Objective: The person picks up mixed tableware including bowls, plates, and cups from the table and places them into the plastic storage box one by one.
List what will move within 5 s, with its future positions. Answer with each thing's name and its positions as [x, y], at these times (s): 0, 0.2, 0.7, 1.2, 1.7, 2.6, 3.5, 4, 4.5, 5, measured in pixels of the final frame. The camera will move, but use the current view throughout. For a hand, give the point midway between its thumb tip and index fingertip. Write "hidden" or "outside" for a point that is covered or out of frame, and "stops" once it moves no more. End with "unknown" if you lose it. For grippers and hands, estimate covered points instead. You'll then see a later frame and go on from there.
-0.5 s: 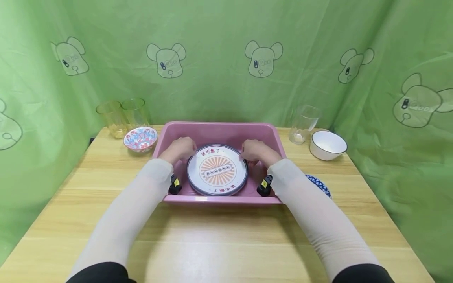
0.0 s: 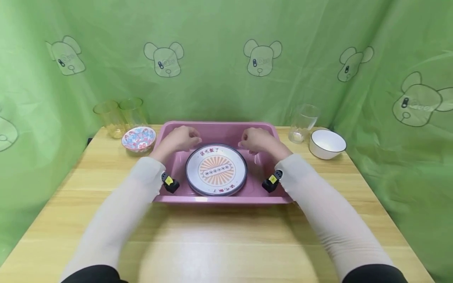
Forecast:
left hand: [212, 139] [208, 134] [196, 130] [182, 131] [166, 133] [170, 149] stops
right hand: [253, 145] [257, 139] [270, 135] [279, 138] [289, 134] [318, 119] [326, 115] [324, 116] [321, 114] [321, 112]

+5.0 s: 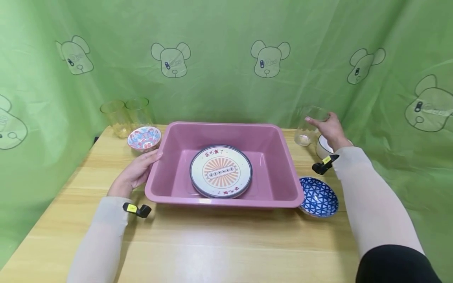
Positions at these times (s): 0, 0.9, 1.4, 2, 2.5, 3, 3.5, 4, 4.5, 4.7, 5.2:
clear colorless tumbler: [310, 127] [311, 126] [312, 118] [309, 106] [302, 104] [292, 107] [281, 114] [271, 121] [263, 126] [261, 127] [259, 132]
left hand: [177, 153] [177, 153] [178, 154] [175, 149] [177, 130] [202, 109] [234, 102] [254, 107] [263, 110] [263, 112] [261, 117]
right hand: [329, 115] [330, 113] [330, 104] [328, 91] [320, 88] [309, 91] [299, 99] [288, 106] [280, 111] [278, 113] [275, 118]

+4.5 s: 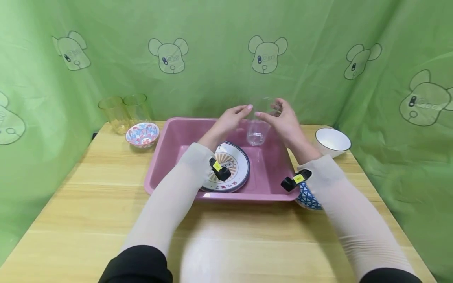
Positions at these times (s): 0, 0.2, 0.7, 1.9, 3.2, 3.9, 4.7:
clear colorless tumbler: [260, 122] [258, 123] [256, 128] [255, 140] stops
left hand: [261, 106] [261, 107] [259, 113] [261, 126] [248, 119] [220, 108] [173, 100]
right hand: [277, 107] [275, 109] [273, 114] [272, 128] [278, 125] [283, 126] [292, 134]

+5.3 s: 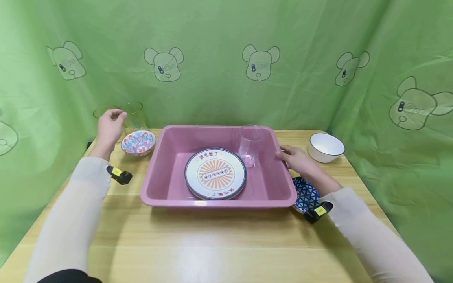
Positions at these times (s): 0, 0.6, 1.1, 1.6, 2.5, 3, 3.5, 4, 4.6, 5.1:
yellow translucent tumbler: [103, 115] [103, 115] [103, 115] [103, 115] [110, 121] [105, 119] [104, 115] [113, 106] [145, 101] [175, 105]
left hand: [136, 111] [120, 116] [114, 118] [115, 118] [118, 117] [112, 114] [110, 108] [117, 101] [149, 95] [178, 96]
right hand: [287, 149] [287, 149] [287, 149] [288, 149] [289, 149] [288, 151] [288, 150] [287, 151] [290, 135] [283, 117]

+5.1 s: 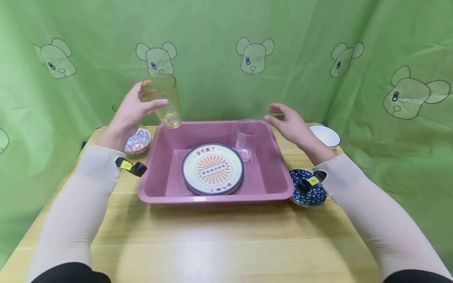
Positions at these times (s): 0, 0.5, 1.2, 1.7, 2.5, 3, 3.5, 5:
yellow translucent tumbler: [166, 101] [193, 101] [223, 98] [235, 97] [249, 106] [249, 116] [248, 124] [248, 127]
left hand: [172, 92] [200, 91] [232, 88] [244, 86] [257, 93] [259, 104] [258, 112] [251, 115]
right hand: [278, 111] [263, 99] [254, 88] [257, 84] [270, 91] [270, 100] [268, 108] [272, 114]

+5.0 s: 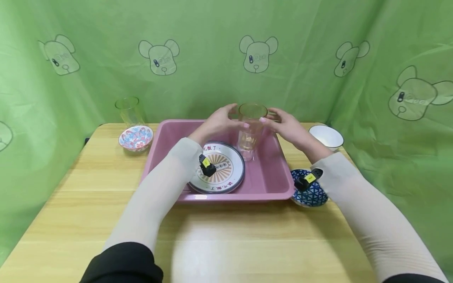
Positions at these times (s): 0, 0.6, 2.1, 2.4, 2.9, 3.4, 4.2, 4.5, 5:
green translucent tumbler: [131, 112] [131, 112] [131, 112] [131, 112] [131, 112] [131, 112] [131, 113] [131, 109] [127, 102]
left hand: [253, 114] [230, 109] [153, 105] [143, 107] [135, 109] [134, 110] [139, 110] [140, 106] [136, 96]
right hand: [275, 114] [278, 120] [287, 144] stops

